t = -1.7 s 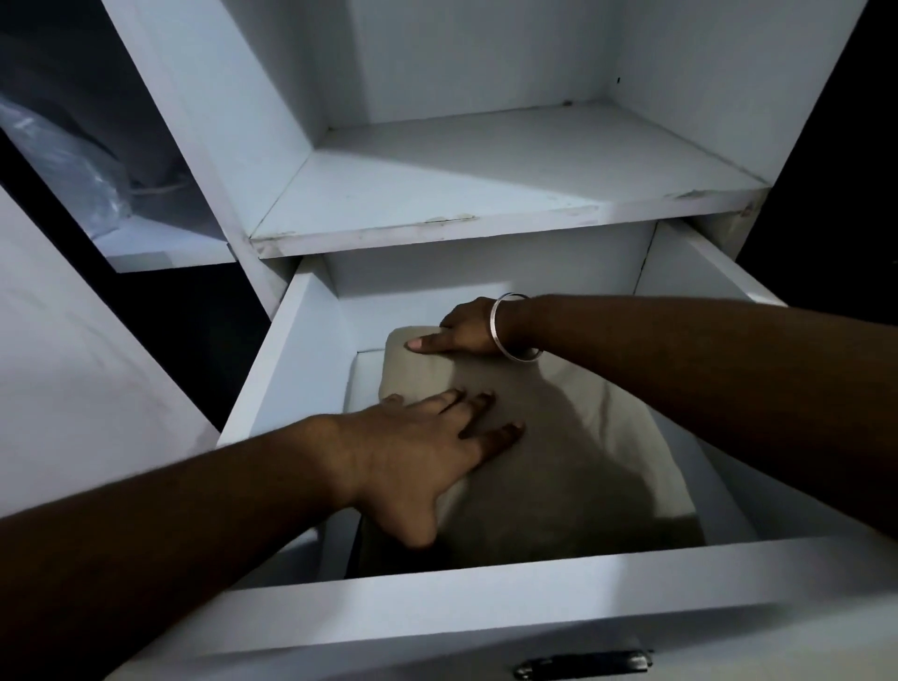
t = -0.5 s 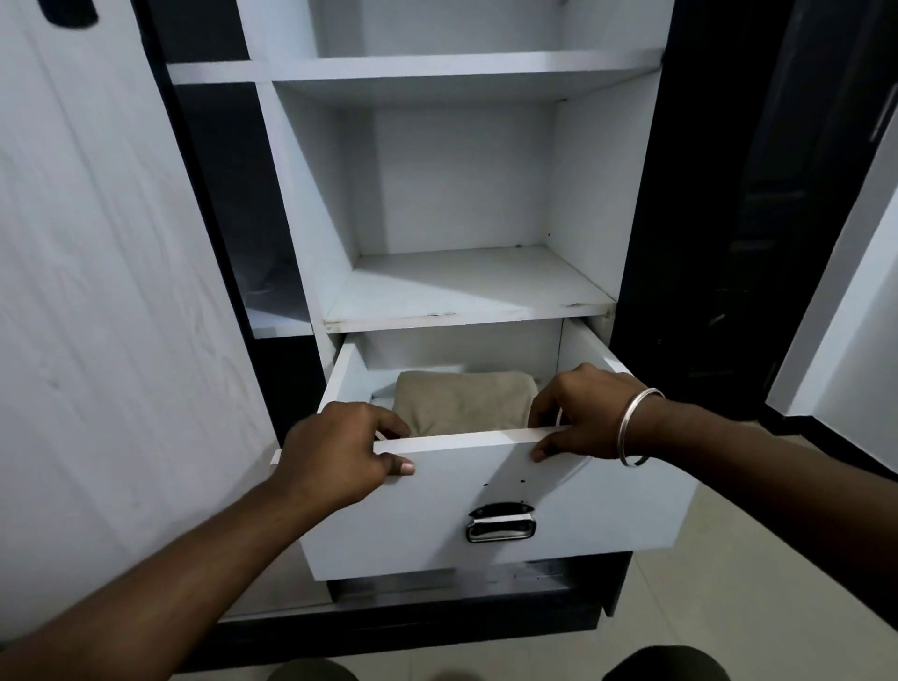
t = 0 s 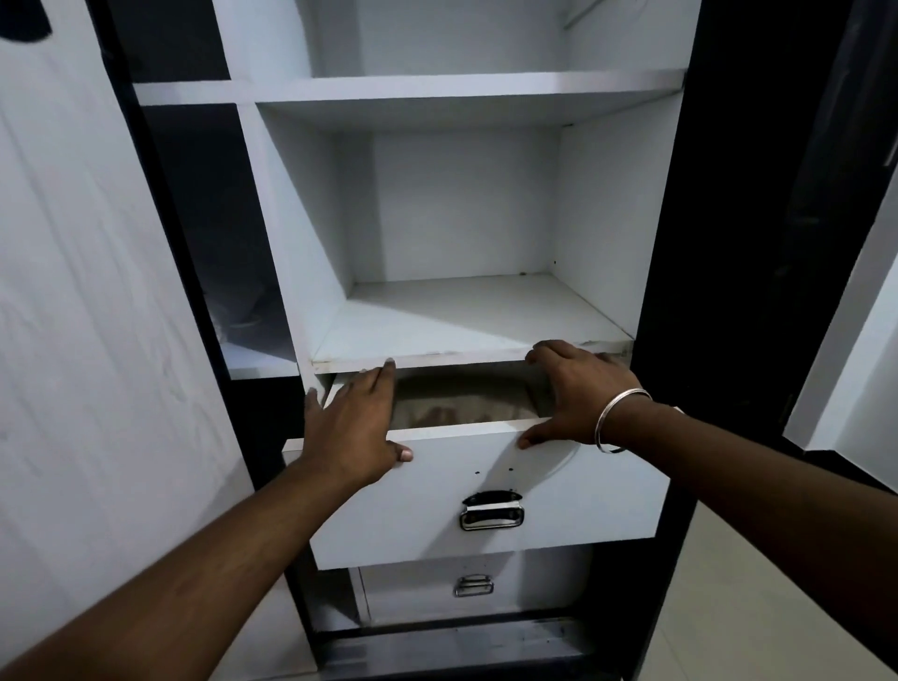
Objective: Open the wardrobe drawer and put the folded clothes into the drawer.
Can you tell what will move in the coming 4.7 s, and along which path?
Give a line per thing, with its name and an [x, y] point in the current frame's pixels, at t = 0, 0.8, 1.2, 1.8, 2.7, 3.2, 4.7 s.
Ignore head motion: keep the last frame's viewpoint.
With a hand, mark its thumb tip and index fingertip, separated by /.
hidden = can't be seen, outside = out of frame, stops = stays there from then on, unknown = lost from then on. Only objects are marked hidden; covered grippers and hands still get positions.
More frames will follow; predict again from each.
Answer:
white drawer with metal handle: [488, 489] [474, 423] [473, 417] stops
white drawer with metal handle: [473, 581] [473, 581] [473, 581] [473, 581] [471, 504] [472, 505] outside
left hand: [412, 446]/[385, 351] [403, 372]/[403, 356] [391, 371]/[397, 370] [417, 410]/[407, 375] [464, 536]/[461, 535] [460, 524]/[463, 530] [446, 644]/[442, 603]
right hand: [515, 442]/[527, 356] [509, 371]/[516, 346] [507, 366]/[517, 348] [512, 393]/[514, 358] [476, 523]/[486, 532] [487, 523]/[488, 523] outside

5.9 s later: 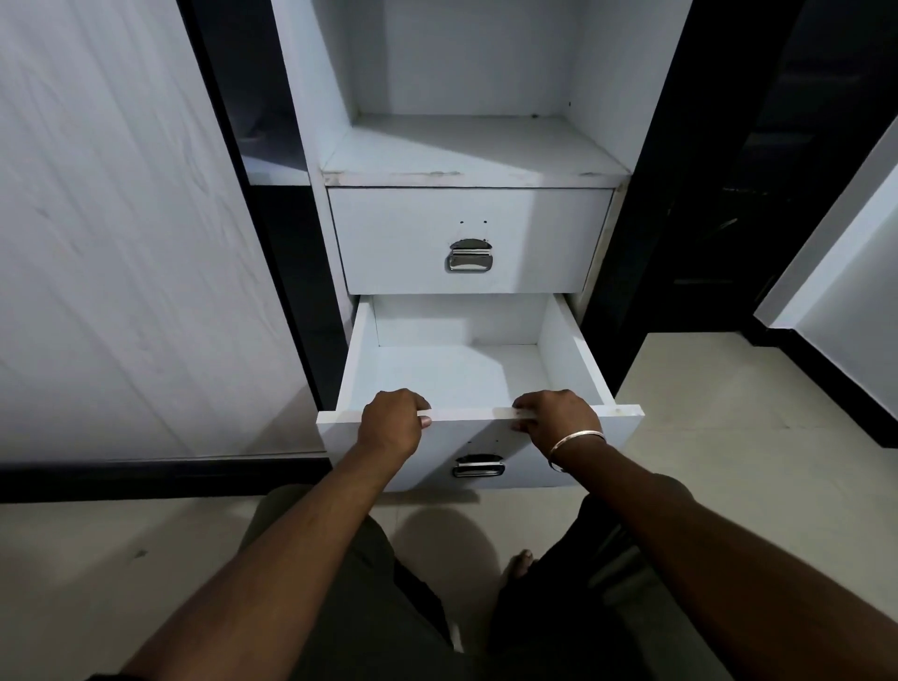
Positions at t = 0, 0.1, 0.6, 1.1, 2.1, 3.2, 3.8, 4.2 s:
folded pink, blue and black clothes: hidden hidden hidden hidden hidden hidden [398, 314] [458, 318]
left hand: [424, 415]/[423, 402] [423, 416]/[422, 402] [317, 430]/[315, 408] outside unknown
right hand: [517, 417]/[515, 402] [517, 419]/[515, 403] [406, 418]/[406, 408] outside unknown

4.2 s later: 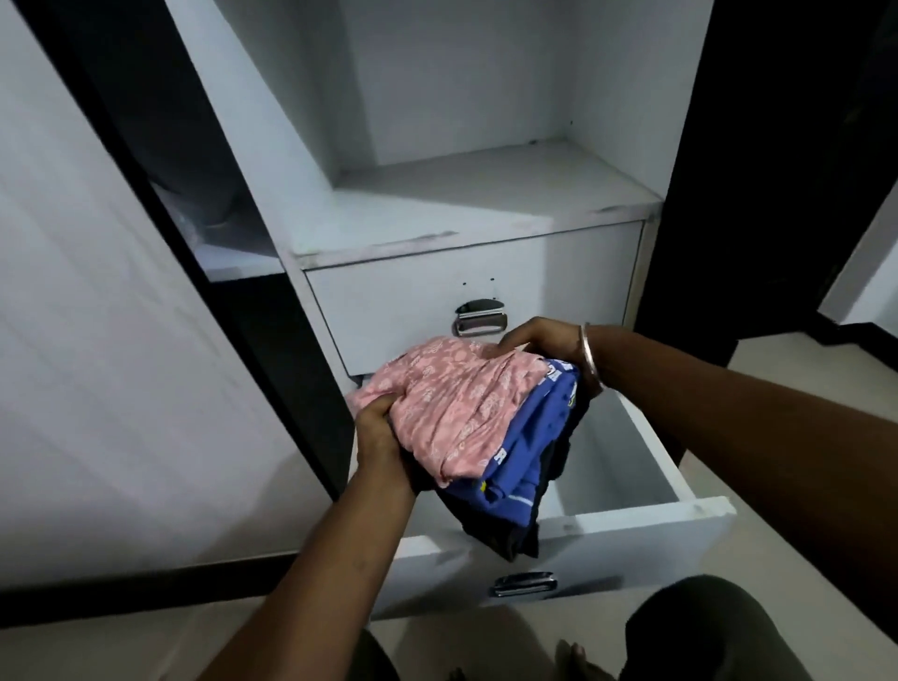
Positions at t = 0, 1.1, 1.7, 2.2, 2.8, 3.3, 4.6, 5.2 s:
white drawer with metal handle: [530, 566] [530, 566] [530, 566] [530, 566] [519, 565] [504, 490] [486, 401] [483, 393]
folded pink, blue and black clothes: [470, 428] [497, 461] [498, 485] [491, 480] [491, 480] [491, 480] hidden hidden
left hand: [414, 396]/[438, 391] [471, 456]/[460, 462] [474, 477]/[434, 414] [467, 479]/[456, 452] [452, 552]/[451, 518] [446, 469]/[442, 446] [442, 422]/[406, 392] [440, 416]/[409, 379]
right hand: [492, 368]/[490, 384] [507, 429]/[517, 438] [508, 421]/[531, 440] [530, 441]/[535, 430] [536, 538]/[524, 503] [519, 459]/[510, 435] [524, 417]/[532, 395] [523, 401]/[527, 374]

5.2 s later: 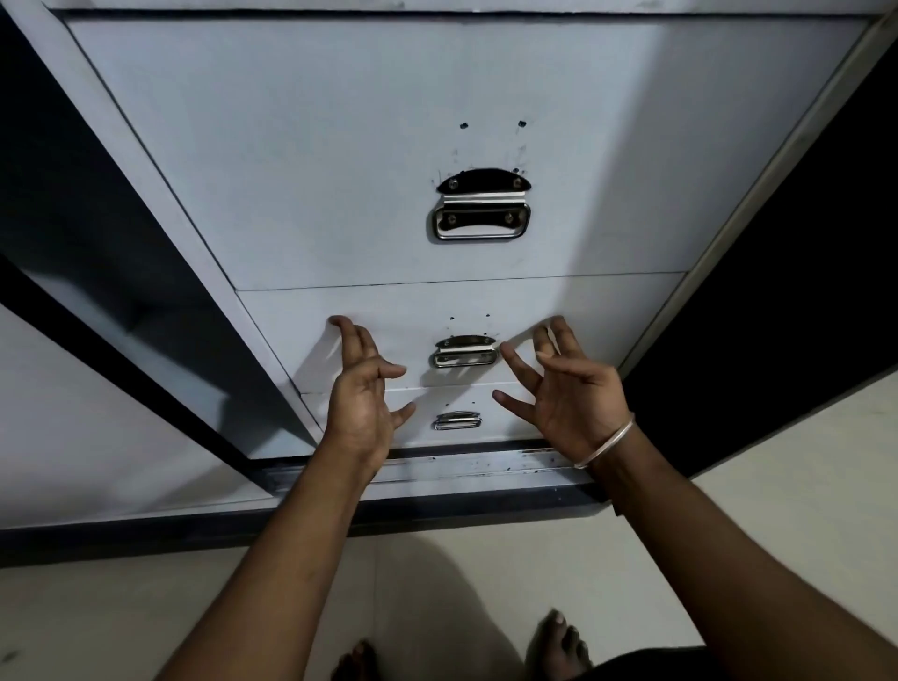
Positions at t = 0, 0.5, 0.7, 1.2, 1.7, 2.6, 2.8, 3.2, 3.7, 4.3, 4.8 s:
white drawer with metal handle: [457, 417] [457, 417] [457, 417] [458, 416] [457, 418] [465, 461] [469, 493] [482, 551] [476, 560] [481, 632] [485, 640]
left hand: [394, 372]/[345, 305] [430, 449]/[442, 444] [430, 441]/[443, 438] [443, 445]/[437, 425] [437, 430]/[441, 433] [443, 485]/[439, 490] [446, 522]/[445, 537] [466, 598]/[448, 592] [417, 559]/[420, 533] [394, 649]/[417, 626] [384, 620]/[375, 571]
right hand: [533, 361]/[541, 315] [496, 428]/[483, 433] [482, 438]/[485, 440] [472, 440]/[474, 424] [478, 431]/[478, 427] [483, 490]/[484, 489] [502, 527]/[491, 530] [515, 597]/[505, 591] [506, 566]/[535, 574] [515, 644]/[529, 612] [414, 593]/[417, 590]

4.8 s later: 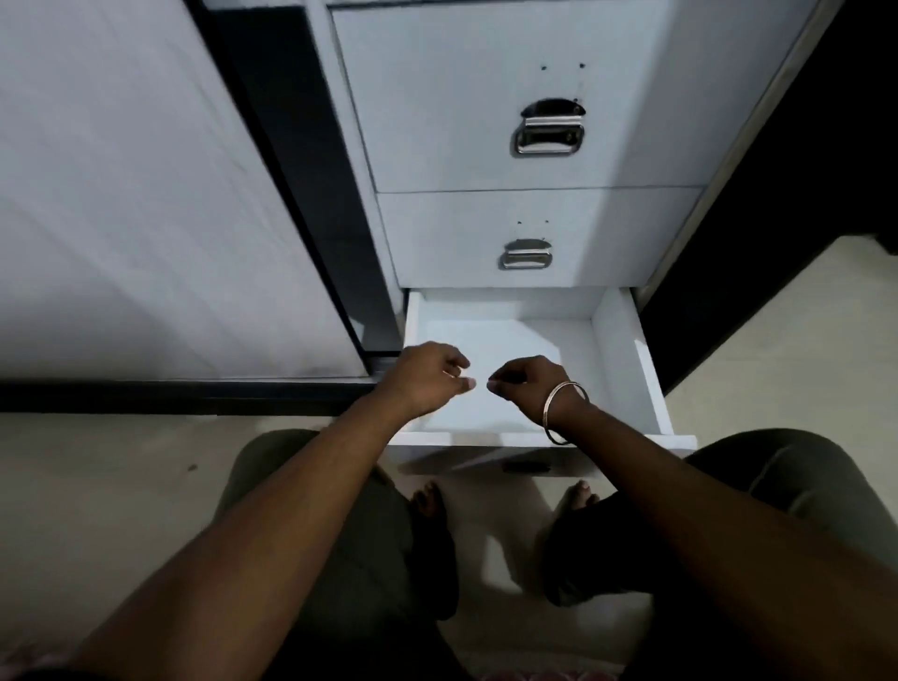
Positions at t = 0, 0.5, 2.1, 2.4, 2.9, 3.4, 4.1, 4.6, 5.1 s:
folded purple and navy clothes: hidden hidden hidden hidden hidden outside [457, 251] [531, 256] [554, 322]
left hand: [475, 384]/[467, 367] outside unknown
right hand: [490, 385]/[491, 388] outside unknown

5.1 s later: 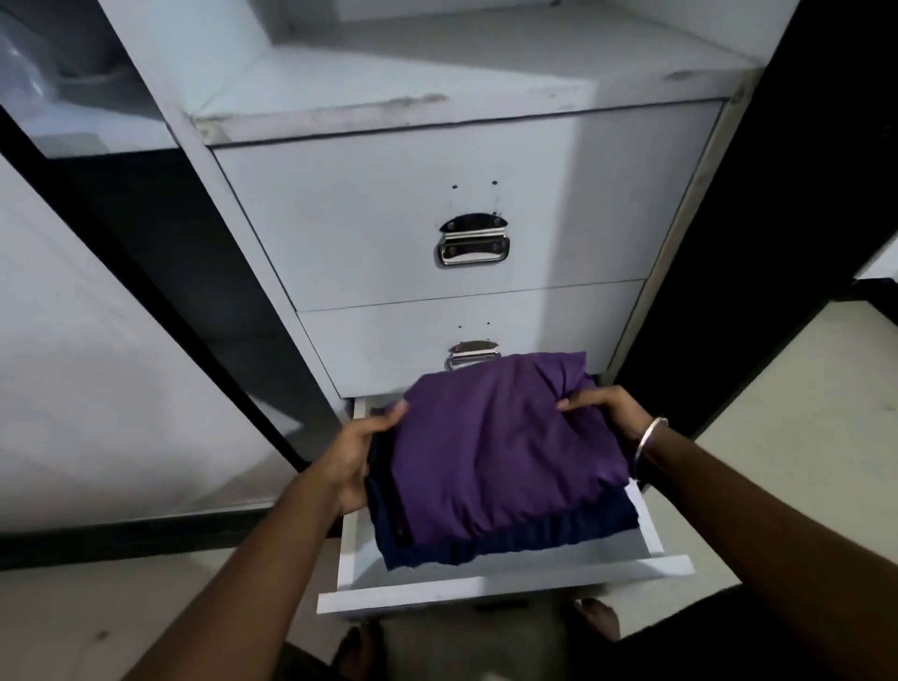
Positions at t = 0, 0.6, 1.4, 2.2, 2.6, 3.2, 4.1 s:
white drawer with metal handle: [502, 591] [502, 591] [502, 591] [502, 591] [501, 589] [489, 510] [471, 414]
folded purple and navy clothes: [498, 456] [483, 476] [484, 487] [484, 497] [484, 497] [484, 497] hidden
left hand: [412, 404]/[433, 412] [455, 448]/[444, 454] [487, 502]/[474, 450] [446, 514]/[441, 520] [409, 600]/[402, 625] [407, 503]/[414, 503] [369, 394]/[412, 400]
right hand: [555, 417]/[541, 411] [511, 442]/[512, 445] [498, 519]/[498, 445] [517, 509]/[531, 509] [556, 564]/[566, 562] [539, 485]/[566, 490] [535, 382]/[514, 386]

